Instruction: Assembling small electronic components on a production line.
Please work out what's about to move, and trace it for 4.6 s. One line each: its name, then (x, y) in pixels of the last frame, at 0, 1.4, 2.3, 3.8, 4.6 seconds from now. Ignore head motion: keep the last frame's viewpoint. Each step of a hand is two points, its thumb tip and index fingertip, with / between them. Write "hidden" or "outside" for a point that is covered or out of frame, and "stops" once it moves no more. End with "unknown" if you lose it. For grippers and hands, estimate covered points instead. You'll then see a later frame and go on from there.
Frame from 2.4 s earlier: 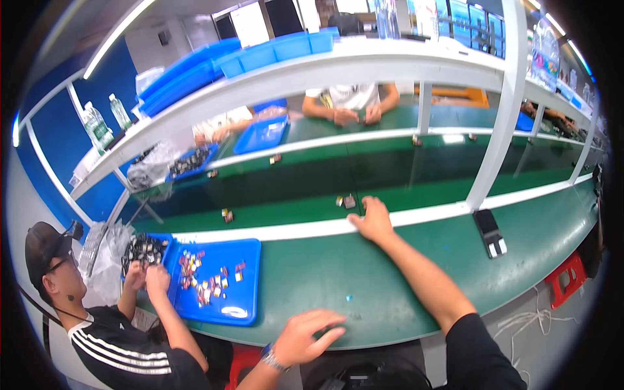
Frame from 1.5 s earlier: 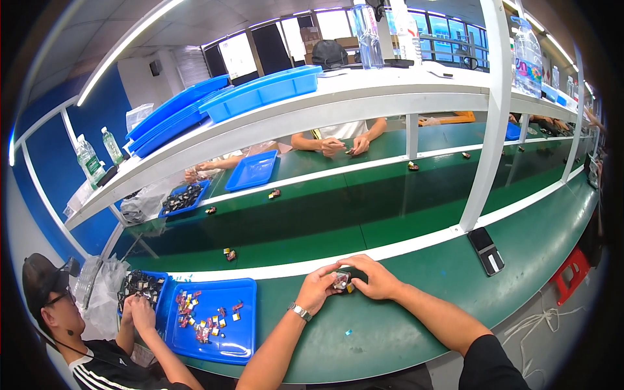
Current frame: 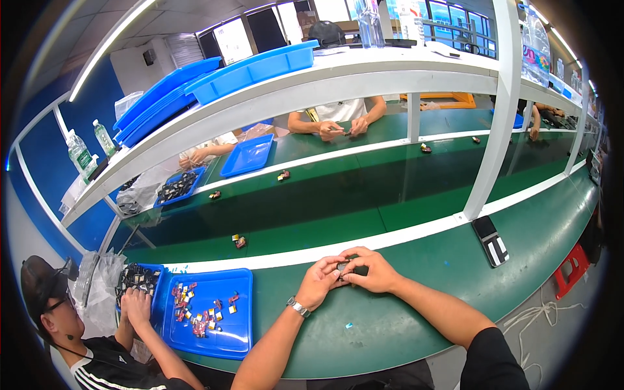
small black electronic module with red board and yellow battery: (346, 269) (342, 266) (340, 267) (342, 269) (350, 242)
left hand: (339, 272)/(343, 259) (335, 268)/(339, 259) (335, 266)/(338, 257) (338, 265)/(338, 255) (333, 260)/(327, 242)
right hand: (348, 279)/(345, 273) (343, 275)/(338, 269) (345, 269)/(345, 263) (344, 262)/(346, 258) (347, 242)/(345, 229)

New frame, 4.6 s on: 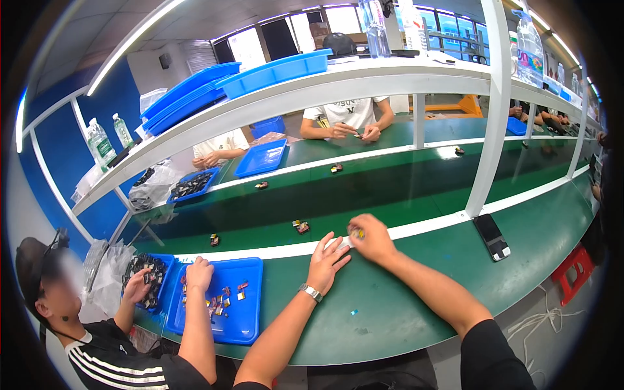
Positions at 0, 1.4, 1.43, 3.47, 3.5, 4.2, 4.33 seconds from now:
small black electronic module with red board and yellow battery: (358, 234) (420, 202) stops
small black electronic module with red board and yellow battery: (302, 227) (344, 256) (345, 257) (347, 258) (347, 257) stops
left hand: (341, 250)/(336, 235) (335, 254)/(340, 247) stops
right hand: (355, 235)/(353, 223) (346, 262)/(340, 248) (346, 261)/(340, 248) (347, 263)/(347, 259) (347, 263)/(347, 260) (343, 261)/(341, 255) (344, 261)/(339, 255)

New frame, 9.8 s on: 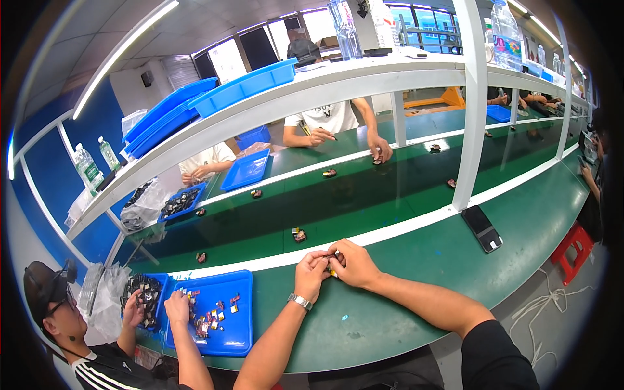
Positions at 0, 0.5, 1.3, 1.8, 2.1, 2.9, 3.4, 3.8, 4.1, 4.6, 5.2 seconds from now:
small black electronic module with red board and yellow battery: (334, 261) (338, 258) (409, 202) stops
small black electronic module with red board and yellow battery: (298, 235) (298, 235) (317, 227) (334, 271) (338, 261) (336, 263) (340, 264) (337, 262) (334, 264) (334, 260) (338, 258)
left hand: (325, 259)/(326, 254) (329, 265)/(329, 254) (313, 252)/(310, 249) (331, 258)/(341, 259) (331, 260)/(336, 252) (333, 265)/(335, 254) (336, 266)/(337, 253) (331, 263)/(333, 253) stops
right hand: (332, 260)/(333, 254) (334, 259)/(333, 253) (312, 237)/(325, 221) (346, 276)/(336, 256) (340, 266)/(338, 253) (343, 268)/(342, 265) (343, 269)/(343, 267) (339, 268)/(339, 264) (338, 267)/(336, 262) stops

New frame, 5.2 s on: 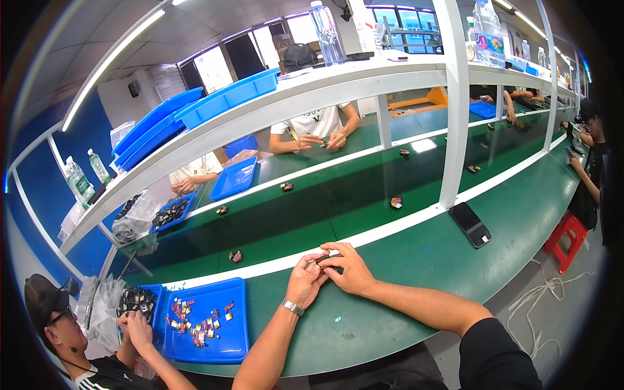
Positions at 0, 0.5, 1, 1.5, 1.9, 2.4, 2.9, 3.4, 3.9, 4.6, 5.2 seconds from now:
right hand: (326, 270)/(322, 265) (328, 271)/(321, 265) (330, 262)/(329, 259) (330, 265)/(328, 258) (331, 264)/(330, 259) (331, 266)/(330, 260) (331, 268)/(331, 263) (330, 264)/(329, 258) (331, 264)/(330, 257) (329, 259)/(328, 253) (323, 267)/(322, 261)

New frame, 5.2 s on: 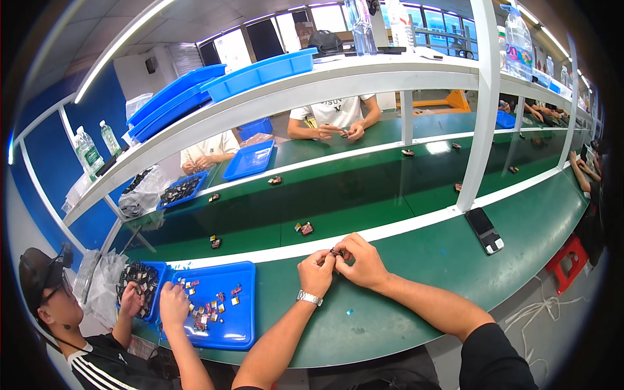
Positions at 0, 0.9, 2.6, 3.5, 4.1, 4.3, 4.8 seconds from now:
small black electronic module with red board and yellow battery: (336, 254) (339, 242) (413, 197) stops
small black electronic module with red board and yellow battery: (305, 229) (305, 229) (354, 259) (360, 257) stops
left hand: (330, 254)/(330, 252) (334, 251)/(330, 242) (337, 261)/(343, 254) (345, 268)/(348, 249) (342, 263)/(346, 253) (340, 259)/(346, 250) (340, 260)/(340, 258)
right hand: (339, 257)/(338, 251) (348, 236)/(352, 228) (355, 271)/(349, 264) (351, 264)/(352, 260) (351, 271)/(348, 266) (350, 266)/(348, 260) (349, 263)/(347, 259)

